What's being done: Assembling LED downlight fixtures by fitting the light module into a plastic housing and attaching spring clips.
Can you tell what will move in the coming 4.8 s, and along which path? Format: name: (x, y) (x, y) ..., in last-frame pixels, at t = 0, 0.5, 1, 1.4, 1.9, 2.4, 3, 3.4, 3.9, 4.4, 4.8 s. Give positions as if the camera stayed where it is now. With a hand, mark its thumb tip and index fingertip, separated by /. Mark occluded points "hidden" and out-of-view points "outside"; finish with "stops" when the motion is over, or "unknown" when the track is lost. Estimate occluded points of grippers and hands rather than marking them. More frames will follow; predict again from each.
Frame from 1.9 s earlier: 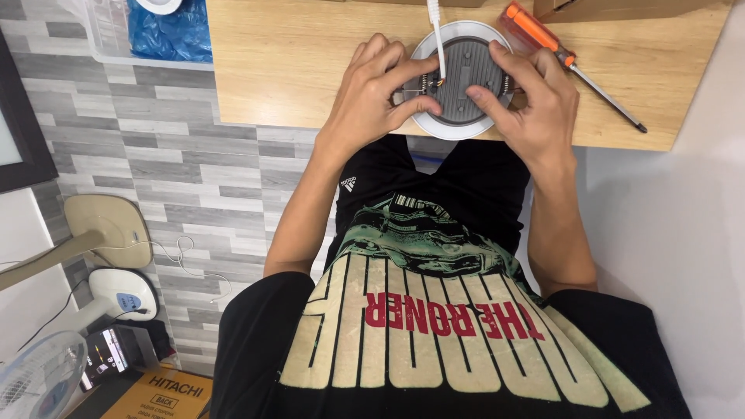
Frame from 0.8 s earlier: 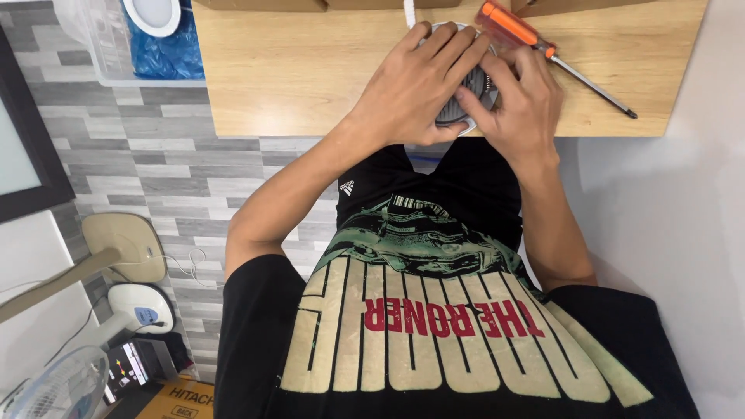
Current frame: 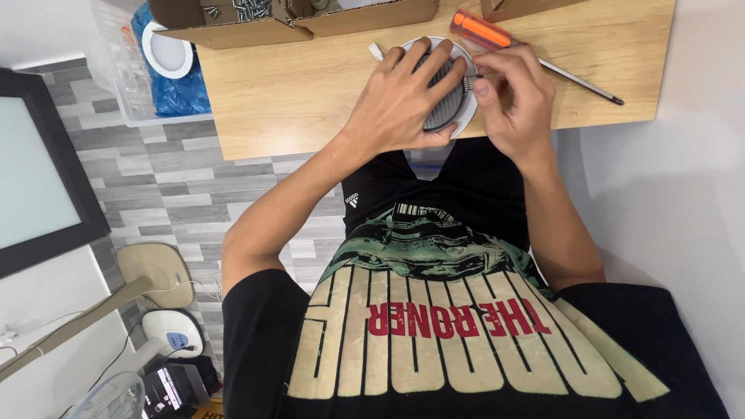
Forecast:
large white downlight with dark gray back: (435, 91) (435, 89) (453, 102) (467, 144) (473, 139) (479, 140) (446, 138) (434, 127) (402, 131) (161, 110) (159, 59)
left hand: (461, 124)/(460, 62) (465, 120)/(459, 61) (467, 134)/(464, 62) (461, 182)/(473, 91) (464, 164)/(473, 85) (479, 176)/(459, 76) (435, 173)/(420, 110) (429, 160)/(410, 104) (406, 193)/(352, 101) (127, 133)/(135, 104) (152, 84)/(163, 74)
right hand: (478, 78)/(476, 61) (483, 81)/(472, 63) (508, 128)/(511, 64) (455, 222)/(510, 93) (476, 212)/(512, 81) (486, 202)/(514, 65) (460, 207)/(473, 64) (484, 198)/(487, 51) (465, 182)/(417, 55) (388, 148)/(389, 79) (386, 140)/(389, 74)

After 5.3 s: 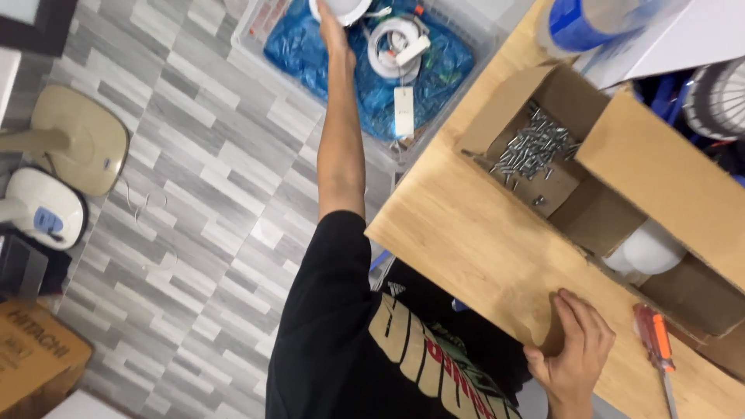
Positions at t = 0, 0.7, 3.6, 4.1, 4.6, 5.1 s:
small white downlight: (322, 39) (299, 56) (329, 80) stops
white plastic housing ring: hidden hidden hidden outside (583, 342) (595, 349)
left hand: outside/(334, 5) (297, 52)/(303, 54) (514, 331)/(521, 294) (679, 303)/(667, 276) (609, 209)/(626, 178) unknown
right hand: (527, 347)/(555, 297) (517, 366)/(540, 309) unknown

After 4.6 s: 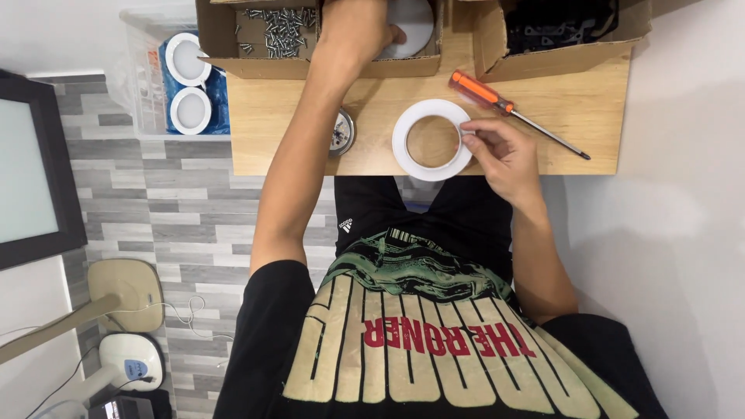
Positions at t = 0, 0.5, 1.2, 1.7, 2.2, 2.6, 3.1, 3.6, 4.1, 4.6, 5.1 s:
gray LED module with orange spring clips: (340, 132) (340, 132) (340, 132) (340, 132) (340, 132) (340, 132) (340, 132) (340, 132) (331, 128) (407, 196) (434, 140)
white plastic housing ring: (433, 140) (428, 130) (423, 126) (422, 120) (422, 116) (418, 111) (412, 113) (405, 118) stops
white diffuser disc: hidden hidden (392, 141) (427, 134) (427, 135) (426, 132) (426, 131) (421, 130) (421, 130) (421, 130) hidden
right hand: (464, 140)/(463, 128) (449, 138)/(452, 125) (454, 144)/(457, 133) (470, 138)/(464, 128) (478, 134)/(465, 128) (478, 134)/(465, 129) (472, 133)/(462, 127) (467, 133)/(461, 127) (462, 134)/(459, 130) (423, 208)/(444, 174) (454, 146)/(465, 131)

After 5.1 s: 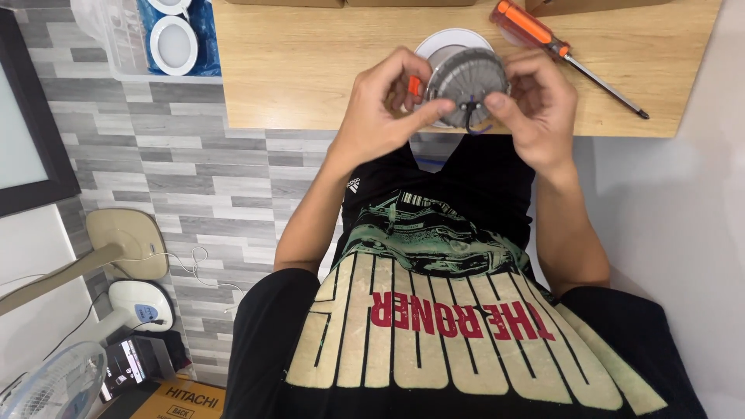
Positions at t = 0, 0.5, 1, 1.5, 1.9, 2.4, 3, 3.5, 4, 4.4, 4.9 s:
gray LED module with orange spring clips: (466, 86) (453, 79) (451, 79) (451, 79) (473, 82) (465, 81) (466, 79) (472, 99) (486, 132) (476, 137) (476, 122)
white plastic housing ring: (454, 49) (454, 49) (450, 72) (450, 70) (457, 68) (466, 61) (473, 66) (509, 85) (541, 129) (521, 138) (507, 124)
left hand: (449, 106)/(431, 83) (443, 86)/(439, 55) (441, 87)/(437, 58) (442, 93)/(453, 52) (466, 107)/(479, 43) (477, 106)/(476, 52) (476, 103)/(478, 57) (489, 126)/(491, 69) (484, 146)/(499, 93) (481, 160)/(496, 91) (491, 205)/(473, 77)
right hand: (488, 95)/(503, 75) (470, 72)/(475, 49) (468, 75)/(475, 50) (463, 76)/(473, 51) (469, 79)/(481, 60) (493, 82)/(501, 66) (509, 76)/(511, 70) (518, 135)/(534, 66) (485, 193)/(540, 67) (493, 190)/(535, 49) (515, 175)/(522, 41)

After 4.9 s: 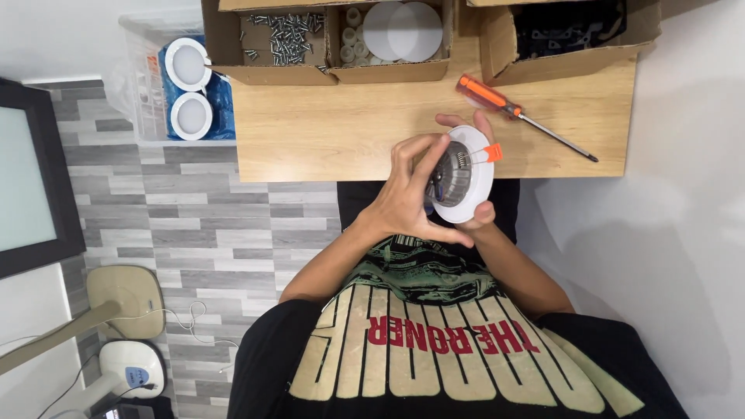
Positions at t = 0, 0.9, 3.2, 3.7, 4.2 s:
gray LED module with orange spring clips: (449, 173) (258, 157) (193, 119) stops
white plastic housing ring: (468, 175) (257, 155) (193, 118) stops
white diffuser disc: hidden (257, 156) (193, 118) stops
left hand: (473, 242)/(444, 139) (210, 167)/(228, 138) unknown
right hand: (488, 215)/(482, 111) (417, 154)/(414, 121) (403, 161)/(397, 152) (402, 163)/(396, 153) (418, 163)/(411, 151)

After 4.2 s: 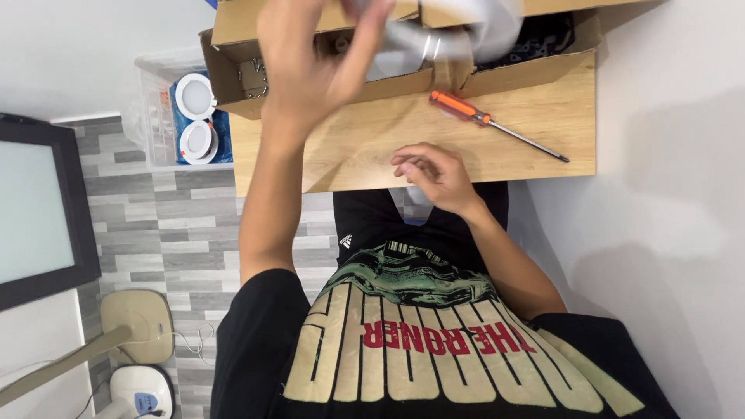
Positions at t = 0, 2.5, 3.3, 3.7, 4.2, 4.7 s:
white plastic housing ring: (442, 21) (409, 153) stops
white diffuser disc: hidden hidden (383, 84) (408, 141) (400, 145) (402, 148)
right hand: (403, 167)/(397, 156) (427, 151)/(441, 136) (431, 149)/(441, 140) (460, 137)/(450, 133) (457, 141)/(450, 133) (458, 143)/(449, 135)

